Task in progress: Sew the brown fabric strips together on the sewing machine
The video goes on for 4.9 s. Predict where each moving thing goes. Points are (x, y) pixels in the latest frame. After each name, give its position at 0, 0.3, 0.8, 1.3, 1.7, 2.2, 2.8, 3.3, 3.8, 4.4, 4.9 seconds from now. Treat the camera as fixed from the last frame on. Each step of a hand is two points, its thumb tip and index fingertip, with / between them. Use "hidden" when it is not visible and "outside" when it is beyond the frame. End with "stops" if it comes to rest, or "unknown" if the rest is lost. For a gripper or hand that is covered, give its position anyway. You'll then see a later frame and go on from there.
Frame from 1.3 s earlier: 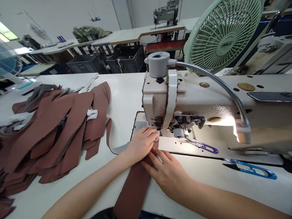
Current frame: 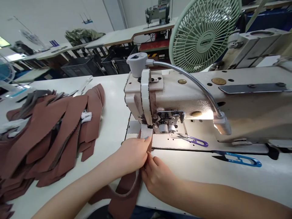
wide brown fabric strip: (130, 184) (131, 180) (131, 182) (130, 182) (132, 176) (132, 174) (130, 173) (134, 168) (138, 165) (142, 157) (146, 142)
narrow grey-backed brown strip: (136, 173) (135, 174) (120, 149) (126, 140) (129, 136) (146, 132) (147, 130) stops
left hand: (143, 151)/(149, 140) (144, 148)/(151, 137) (143, 150)/(149, 140) (144, 147)/(148, 143) (144, 143)/(148, 140) (145, 143)/(146, 146) (145, 142)/(146, 145) (144, 140)/(145, 143) (143, 141)/(144, 143) (144, 138)/(146, 139) (145, 137)/(146, 141)
right hand: (145, 172)/(142, 167) (145, 170)/(141, 163) (145, 171)/(140, 158) (147, 169)/(142, 158) (148, 168)/(141, 156) (146, 164)/(141, 155) (143, 163)/(140, 157) (145, 160)/(140, 152) (146, 161)/(141, 151) (150, 156)/(144, 147) (149, 156)/(143, 149)

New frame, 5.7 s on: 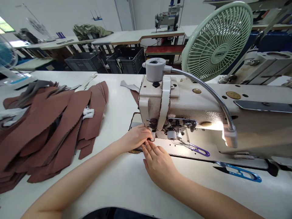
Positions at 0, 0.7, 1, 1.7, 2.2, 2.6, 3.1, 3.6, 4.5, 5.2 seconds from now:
wide brown fabric strip: (137, 99) (139, 107) (139, 107) (137, 104) (132, 108) (106, 183) (113, 191) (115, 181) (127, 179) (137, 184)
narrow grey-backed brown strip: (133, 88) (139, 94) (141, 99) (141, 98) (136, 104) (117, 174) (123, 182) outside hidden hidden
crescent grey-backed brown fabric piece: hidden hidden hidden outside outside outside outside (9, 175) (99, 144) (107, 126)
left hand: (147, 135)/(151, 140) (150, 132)/(152, 135) (148, 129)/(150, 133) (146, 115)/(149, 114) (147, 119)/(147, 111) outside/(116, 206) outside unknown
right hand: (145, 158)/(142, 146) (145, 152)/(144, 138) (145, 151)/(142, 137) (145, 152)/(140, 141) (147, 161)/(133, 155) (135, 149)/(117, 152) (128, 142)/(112, 147) (125, 143)/(124, 147) (138, 160)/(128, 149) (146, 169)/(136, 161)

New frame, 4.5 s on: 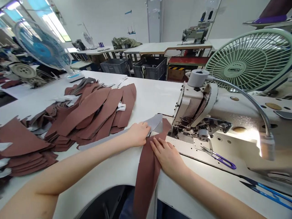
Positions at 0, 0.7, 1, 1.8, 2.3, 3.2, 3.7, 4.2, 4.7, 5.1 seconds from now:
wide brown fabric strip: (148, 167) (158, 174) (163, 178) (165, 177) (168, 175) (168, 176) (166, 174) (164, 175) (161, 172) (160, 169)
narrow grey-backed brown strip: hidden hidden hidden hidden hidden hidden (181, 210) (175, 202) (170, 199) (167, 193)
crescent grey-backed brown fabric piece: (125, 133) (136, 119) (144, 125) (145, 123) (147, 121) (147, 121) (144, 125) (145, 124) (146, 127) (147, 130)
left hand: (144, 138)/(149, 132) (159, 132)/(158, 135) (163, 146)/(172, 142) (160, 142)/(173, 141) (163, 141)/(176, 142) (168, 142)/(173, 144) (169, 136)/(169, 140) (172, 139)/(171, 144) (173, 139)/(172, 144) (171, 140)/(170, 145)
right hand: (159, 154)/(151, 142) (166, 163)/(157, 154) (169, 169)/(160, 162) (169, 169)/(161, 163) (173, 168)/(165, 161) (172, 170)/(165, 159) (170, 164)/(164, 152) (172, 154)/(166, 146) (169, 159)/(166, 148) (170, 161)/(166, 151)

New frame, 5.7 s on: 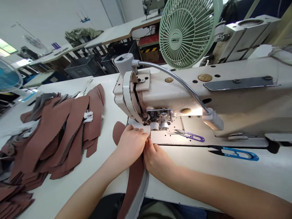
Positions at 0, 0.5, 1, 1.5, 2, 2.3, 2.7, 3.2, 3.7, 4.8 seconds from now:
wide brown fabric strip: (136, 170) (132, 173) (132, 171) (135, 165) (138, 159) (141, 154) (141, 151) (142, 147) (140, 143) (142, 129)
narrow grey-backed brown strip: (142, 189) (135, 189) (136, 186) (140, 172) hidden hidden hidden hidden hidden hidden
crescent grey-backed brown fabric piece: (129, 131) (131, 134) (136, 128) (137, 126) (137, 125) (137, 124) (133, 120) (130, 119) (120, 93) (126, 101)
left hand: (142, 138)/(143, 142) (143, 139)/(144, 141) (142, 140)/(145, 141) (140, 139)/(145, 138) (140, 135)/(145, 135) (139, 133)/(144, 135) (142, 133)/(144, 135) (140, 131)/(143, 135) (140, 133)/(142, 136) (142, 127)/(144, 131)
right hand: (148, 156)/(143, 147) (147, 156)/(143, 148) (148, 155)/(145, 147) (150, 152)/(146, 149) (150, 147)/(146, 142) (150, 147)/(144, 141) (151, 150)/(144, 140) (150, 145)/(145, 140) (149, 141)/(144, 137) (142, 145)/(141, 135)

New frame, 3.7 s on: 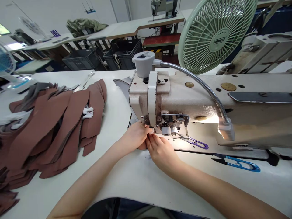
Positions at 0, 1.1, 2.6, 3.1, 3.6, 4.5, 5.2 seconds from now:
wide brown fabric strip: (143, 145) (145, 130) (145, 122) hidden hidden hidden hidden
crescent grey-backed brown fabric piece: (126, 91) (131, 100) (137, 100) hidden hidden hidden hidden
wide brown fabric strip: hidden (76, 122) (76, 122) (76, 122) (80, 121) (106, 140) (133, 160)
narrow grey-backed brown strip: hidden hidden hidden hidden hidden (19, 114) outside
left hand: (144, 135)/(146, 138) (145, 129)/(147, 133) (143, 91)/(140, 86) unknown
right hand: (152, 144)/(146, 139) (144, 148)/(144, 136) (144, 149)/(140, 137) (137, 159)/(130, 151) (74, 134)/(67, 127) unknown

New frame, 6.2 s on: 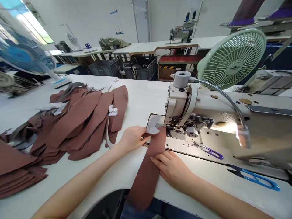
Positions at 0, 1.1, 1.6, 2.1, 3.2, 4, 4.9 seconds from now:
wide brown fabric strip: (150, 169) (149, 170) (148, 171) (149, 171) (148, 173) (145, 177) (146, 171)
narrow grey-backed brown strip: (123, 141) (132, 145) (133, 146) (135, 143) (135, 143) (139, 150) (142, 142)
left hand: (146, 135)/(144, 135) (157, 138)/(165, 138) (158, 138)/(166, 138) (162, 136)/(168, 138) (163, 136)/(166, 141) (162, 141)/(165, 145) (165, 136)/(167, 138)
right hand: (159, 167)/(150, 158) (154, 176)/(150, 162) (154, 173)/(151, 162) (156, 171)/(152, 160) (156, 174)/(152, 161) (157, 164)/(154, 154) (161, 161)/(158, 151)

